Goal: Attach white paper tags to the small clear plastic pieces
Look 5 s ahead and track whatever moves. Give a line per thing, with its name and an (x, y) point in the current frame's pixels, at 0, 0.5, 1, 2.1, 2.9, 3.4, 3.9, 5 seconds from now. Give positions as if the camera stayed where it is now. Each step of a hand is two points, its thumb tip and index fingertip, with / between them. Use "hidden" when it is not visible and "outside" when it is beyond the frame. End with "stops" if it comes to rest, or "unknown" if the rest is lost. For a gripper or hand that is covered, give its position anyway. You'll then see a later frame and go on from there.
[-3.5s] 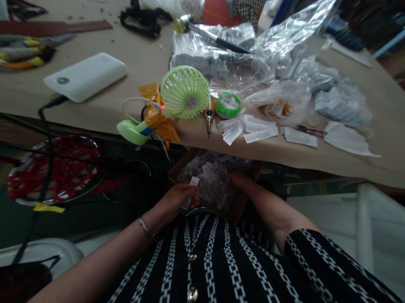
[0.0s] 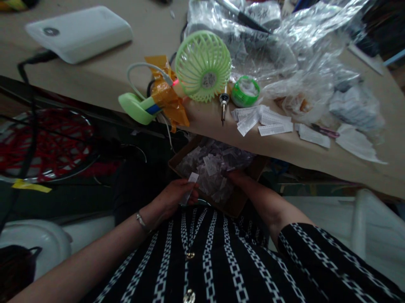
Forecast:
narrow stack of white paper tags: (189, 188) (187, 188) (189, 188) (202, 199) (197, 192) (199, 173) (191, 172) (191, 178)
loose bunch of white paper tags: hidden hidden hidden (215, 181) (221, 175) (220, 183) stops
left hand: (196, 184)/(198, 187) (193, 185)/(195, 187) (195, 184)/(197, 187) (215, 188)/(215, 191) (207, 183)/(209, 184) (207, 169)/(209, 170) (196, 168)/(199, 167) (195, 172)/(198, 172)

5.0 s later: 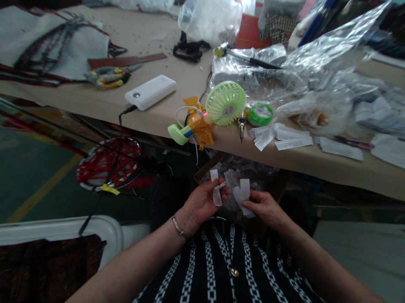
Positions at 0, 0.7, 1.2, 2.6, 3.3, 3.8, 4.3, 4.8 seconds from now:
narrow stack of white paper tags: (216, 188) (216, 194) (216, 192) (224, 194) (224, 200) (221, 207) (221, 201) (221, 198)
loose bunch of white paper tags: (244, 196) (243, 197) (245, 196) (311, 174) (307, 180) (312, 164) (287, 133) (297, 133)
left hand: (220, 182)/(222, 182) (221, 189)/(223, 192) (219, 186)/(221, 186) (232, 191)/(232, 190) (232, 197)/(232, 197) (229, 201)/(230, 203) (229, 195)/(230, 198) (230, 191)/(229, 194)
right hand: (242, 203)/(238, 200) (239, 206)/(235, 203) (243, 202)/(237, 196) (322, 170)/(319, 168) (318, 175)/(312, 174) (327, 158)/(322, 158) (300, 133)/(303, 134) (318, 128)/(311, 129)

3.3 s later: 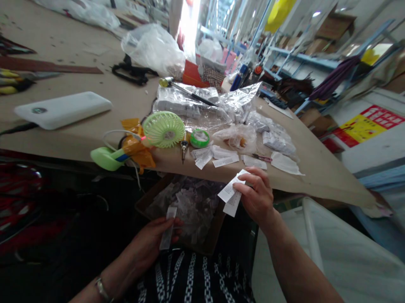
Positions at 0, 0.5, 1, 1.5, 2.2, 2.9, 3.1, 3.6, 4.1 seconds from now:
narrow stack of white paper tags: (168, 228) (165, 238) (166, 230) (166, 226) (176, 218) (202, 196) (199, 195) (195, 199) (179, 219)
loose bunch of white paper tags: (233, 192) (237, 178) (223, 154) stops
left hand: (177, 222)/(179, 221) (175, 228)/(177, 230) (175, 220)/(177, 224) (176, 216)/(176, 220) (185, 207)/(185, 210) (206, 189)/(209, 187) (203, 192)/(204, 189) (198, 191)/(201, 193) (186, 209)/(188, 210)
right hand: (237, 186)/(233, 187) (242, 173)/(240, 173) (231, 154)/(233, 155) (238, 151)/(236, 151) (239, 171)/(238, 167) (214, 198)/(213, 200) (201, 211)/(198, 212) (198, 217)/(196, 219) (196, 235)/(193, 229)

